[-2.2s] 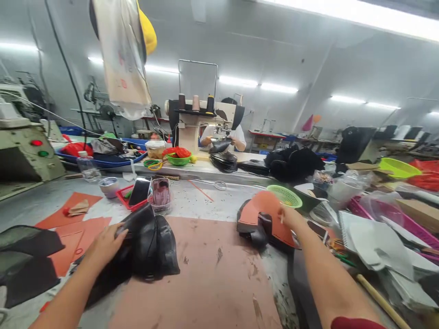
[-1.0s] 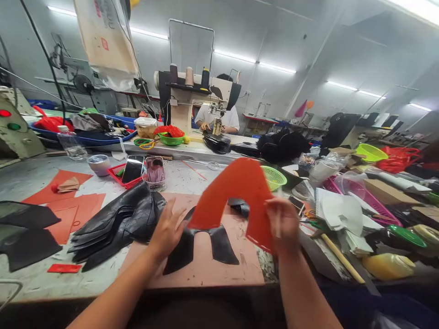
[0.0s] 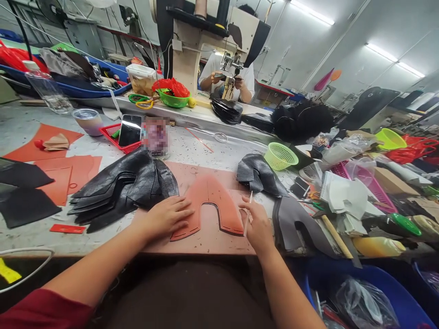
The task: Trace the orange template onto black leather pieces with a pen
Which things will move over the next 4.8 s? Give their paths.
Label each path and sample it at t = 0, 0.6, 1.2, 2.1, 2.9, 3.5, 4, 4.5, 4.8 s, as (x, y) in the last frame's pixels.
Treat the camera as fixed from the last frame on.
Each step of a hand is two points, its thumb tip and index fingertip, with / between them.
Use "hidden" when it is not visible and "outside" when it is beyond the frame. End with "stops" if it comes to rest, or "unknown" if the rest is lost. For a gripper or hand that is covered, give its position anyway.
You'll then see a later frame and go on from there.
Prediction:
orange shoe-upper template: (209, 193) (208, 194) (208, 195) (205, 189) (207, 187) (265, 160) (306, 165) (245, 156) (201, 193)
thin white pen: (248, 214) (200, 228) (223, 218) (251, 224) (234, 200) (279, 172) (324, 201) (287, 188) (220, 197)
black leather piece: (210, 204) hidden hidden hidden hidden (248, 174) (259, 169) stops
black leather piece: (139, 172) (139, 172) (139, 172) (139, 172) (139, 172) (136, 170) (133, 169) (203, 208) (198, 206)
left hand: (187, 220)/(192, 212) (188, 223)/(193, 214) (187, 222)/(192, 213) (220, 219)/(227, 210) (222, 215)/(222, 214) unknown
right hand: (242, 210)/(237, 207) (200, 223)/(195, 228) (220, 218)/(216, 222) (250, 220)/(243, 224) (223, 200)/(225, 198) (274, 171)/(277, 171) (316, 189)/(314, 190) (271, 177)/(271, 176) (218, 195)/(214, 198)

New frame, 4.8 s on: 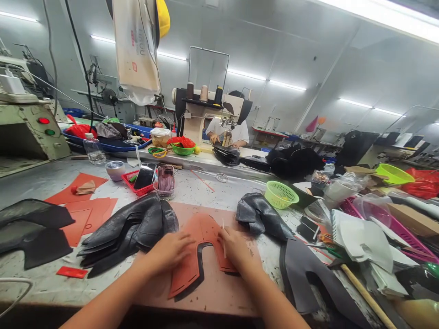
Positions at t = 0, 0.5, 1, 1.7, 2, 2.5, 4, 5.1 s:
orange shoe-upper template: (204, 232) (210, 230) (211, 232) (211, 233) (211, 233) (210, 225) (226, 209) (296, 207)
thin white pen: (224, 238) (246, 264) (249, 266) (200, 279) (223, 276) (255, 271) (253, 230) (329, 246)
black leather piece: (202, 248) (212, 243) hidden hidden hidden hidden hidden (257, 207)
left hand: (186, 248)/(193, 240) (193, 267)/(199, 249) (194, 271)/(201, 252) (194, 270)/(201, 253) (195, 273)/(202, 254) (227, 261)/(233, 248) (211, 244)/(214, 244) unknown
right hand: (221, 236)/(218, 238) (241, 262)/(235, 260) (242, 263)/(237, 260) (194, 280)/(192, 285) (212, 263)/(212, 274) (246, 268)/(241, 266) (242, 220)/(242, 217) (316, 239)/(314, 236)

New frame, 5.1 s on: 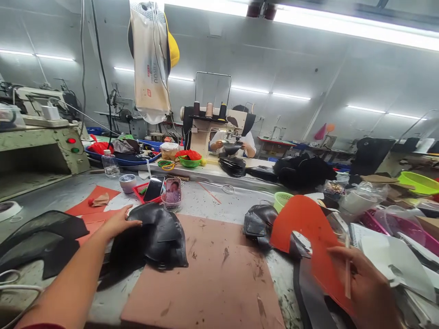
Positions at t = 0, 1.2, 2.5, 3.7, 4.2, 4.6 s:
orange shoe-upper template: (307, 222) (222, 243) (223, 245) (223, 240) stops
thin white pen: (348, 267) (251, 259) (250, 271) (293, 284) (249, 285) hidden
right hand: (332, 258)/(329, 255) (248, 255)/(243, 254) (241, 270)/(239, 278) (281, 273)/(270, 278) (256, 280)/(253, 286) (242, 252)/(243, 251)

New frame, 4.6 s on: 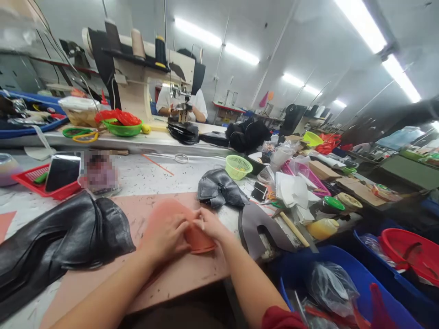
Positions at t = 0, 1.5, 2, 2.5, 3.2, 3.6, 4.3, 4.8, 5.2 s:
orange shoe-upper template: (173, 215) hidden hidden (236, 183) (171, 224) stops
thin white pen: hidden hidden hidden (270, 235) (203, 239) (211, 257) (212, 260) (212, 260) (206, 261)
black leather piece: (75, 224) (65, 241) (122, 235) (170, 229) (176, 235) (176, 238) hidden hidden hidden
left hand: (189, 241)/(190, 226) (36, 228)/(33, 222) unknown

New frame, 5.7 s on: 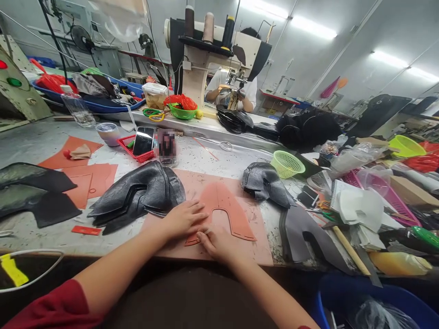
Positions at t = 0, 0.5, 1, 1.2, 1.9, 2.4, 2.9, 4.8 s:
orange shoe-upper template: (219, 200) (219, 199) (217, 192) (218, 192) (215, 191) (217, 192) (219, 194) (205, 191)
thin white pen: (202, 234) (256, 231) (254, 239) (272, 228) (263, 219) (245, 230) hidden hidden
black leather piece: (147, 180) (147, 180) (147, 180) (147, 180) (147, 180) (147, 180) (147, 180) (187, 225)
left hand: (200, 226)/(206, 215) (203, 221)/(206, 215) (231, 224)/(234, 213) (231, 223)/(235, 212) (230, 222)/(234, 212) (229, 222)/(234, 212) (230, 221)/(230, 210) (193, 185)/(196, 188)
right hand: (196, 235)/(193, 239) (245, 228)/(241, 227) (249, 231)/(243, 229) (265, 223)/(256, 222) (258, 210)/(253, 215) (256, 226)/(254, 233) (230, 203)/(232, 202) (224, 199)/(223, 199)

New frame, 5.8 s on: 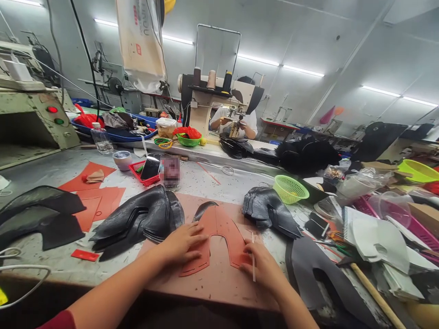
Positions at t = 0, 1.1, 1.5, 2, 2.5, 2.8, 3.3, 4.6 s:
orange shoe-upper template: (217, 225) (216, 215) (215, 215) (215, 215) (215, 216) (214, 216) (215, 214) (216, 211)
thin white pen: (253, 257) (253, 252) (253, 254) (257, 253) (223, 256) (196, 262) (255, 251) (242, 244)
black leather piece: (205, 208) (218, 227) (222, 230) (219, 227) (220, 228) (221, 229) (222, 229) hidden
left hand: (199, 255)/(207, 237) (203, 244)/(207, 229) (204, 246)/(206, 232) (203, 246)/(205, 232) (202, 248)/(205, 232) (200, 247)/(205, 233) (210, 238)/(207, 230) (229, 239)/(231, 228)
right hand: (244, 263)/(243, 255) (243, 249)/(243, 250) (243, 249)/(244, 249) (248, 247)/(248, 245) (222, 249)/(215, 258) (194, 259)/(188, 266) (247, 246)/(243, 245) (242, 233)/(242, 240)

